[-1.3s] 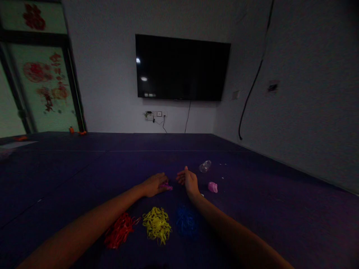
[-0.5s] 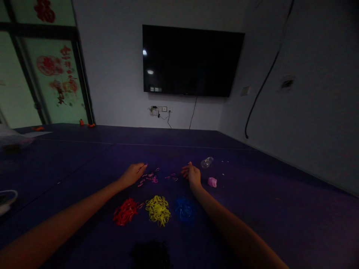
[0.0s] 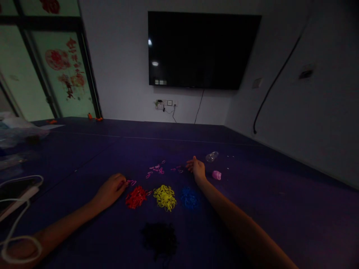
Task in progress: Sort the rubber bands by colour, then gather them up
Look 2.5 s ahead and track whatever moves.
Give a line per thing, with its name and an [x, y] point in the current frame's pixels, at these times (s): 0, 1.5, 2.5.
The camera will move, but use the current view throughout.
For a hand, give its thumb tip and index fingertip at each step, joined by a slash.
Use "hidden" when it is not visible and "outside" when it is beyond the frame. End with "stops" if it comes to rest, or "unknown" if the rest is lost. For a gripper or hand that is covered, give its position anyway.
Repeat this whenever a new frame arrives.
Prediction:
pink rubber bands: [131, 183] [119, 190] [119, 188]
left hand: [129, 182]/[126, 188] [114, 182]/[119, 181] [110, 177]/[119, 173]
right hand: [194, 155]/[188, 163] [164, 162]/[165, 160] [128, 164]/[127, 167]

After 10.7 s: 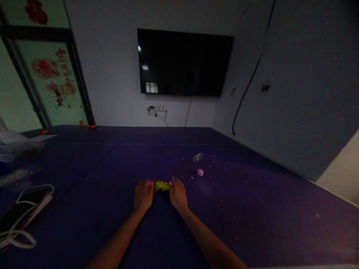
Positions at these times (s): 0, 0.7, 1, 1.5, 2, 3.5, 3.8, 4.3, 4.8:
pink rubber bands: [149, 184] [160, 187] [161, 186] [162, 186] [162, 185] [159, 188] stops
yellow rubber bands: [162, 185] [167, 183] [167, 184] [169, 183] [166, 187] stops
black rubber bands: [164, 195] [170, 200] stops
small clear plastic bottle: [197, 157] [197, 157] [197, 157] [197, 157] [199, 155] [149, 181] [152, 181] stops
left hand: [151, 186]/[149, 183] [153, 174]/[158, 175] [177, 207]/[165, 178] [170, 190]/[165, 178] [156, 179]/[161, 177] [150, 184]/[152, 173] [152, 185]/[154, 172] stops
right hand: [170, 184]/[172, 179] [173, 173]/[167, 173] [171, 172]/[162, 179] [187, 165]/[185, 163] [191, 157]/[193, 158] [165, 194]/[164, 186] [166, 192]/[163, 187] [167, 185]/[164, 183] [162, 172]/[161, 171]

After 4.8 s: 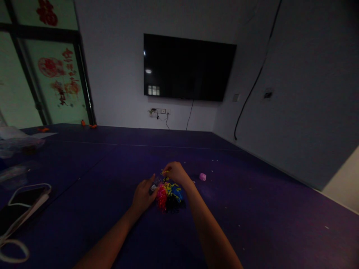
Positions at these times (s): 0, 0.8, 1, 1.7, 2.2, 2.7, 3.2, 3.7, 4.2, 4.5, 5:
small clear plastic bottle: [155, 185] [153, 184] [154, 185] [158, 186] [157, 185] [157, 185] [157, 185] [156, 184] [149, 178] [143, 177] [149, 178]
left hand: [157, 188]/[156, 175] [156, 187]/[153, 173] [157, 188]/[155, 173] [157, 190]/[159, 176] [157, 189]/[158, 175] [157, 188]/[157, 175] [158, 188]/[157, 174] [159, 187]/[157, 176] [152, 181]/[147, 171] [147, 178]/[142, 170] [152, 181]/[148, 172]
right hand: [165, 175]/[163, 174] [158, 177]/[155, 176] [161, 179]/[157, 179] [162, 183]/[162, 179] [162, 181]/[161, 181] [163, 181]/[159, 182] [164, 180]/[159, 180] [160, 179]/[159, 173] [165, 173]/[159, 169] [156, 191]/[152, 183] [158, 194]/[154, 190]

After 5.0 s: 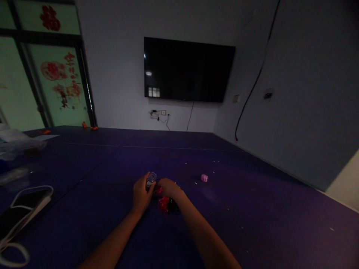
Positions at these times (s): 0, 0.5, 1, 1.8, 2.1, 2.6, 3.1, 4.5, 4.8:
small clear plastic bottle: [151, 180] [153, 182] [153, 182] [158, 187] stops
left hand: [154, 182]/[150, 173] [156, 184]/[153, 175] [156, 184]/[153, 176] [159, 190]/[159, 177] [159, 191]/[159, 176] stops
right hand: [159, 196]/[155, 191] [165, 193]/[162, 190] [165, 203]/[161, 196] [168, 180]/[165, 177] [164, 182]/[162, 180] [163, 181]/[161, 177] [165, 180]/[159, 176] [164, 178]/[160, 173] [163, 175]/[159, 170]

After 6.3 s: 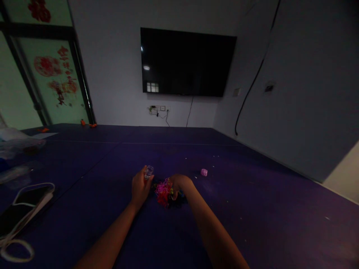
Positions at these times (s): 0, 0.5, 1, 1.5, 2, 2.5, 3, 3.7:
small clear plastic bottle: [149, 173] [155, 177] [158, 180] [157, 180] [158, 180] [158, 181] stops
left hand: [152, 176]/[147, 167] [157, 181]/[154, 169] [160, 184]/[157, 170] stops
right hand: [179, 202]/[171, 192] [176, 191]/[172, 189] [167, 173]/[165, 169] [161, 175]/[159, 171] [165, 177]/[159, 172] [167, 176]/[162, 177] stops

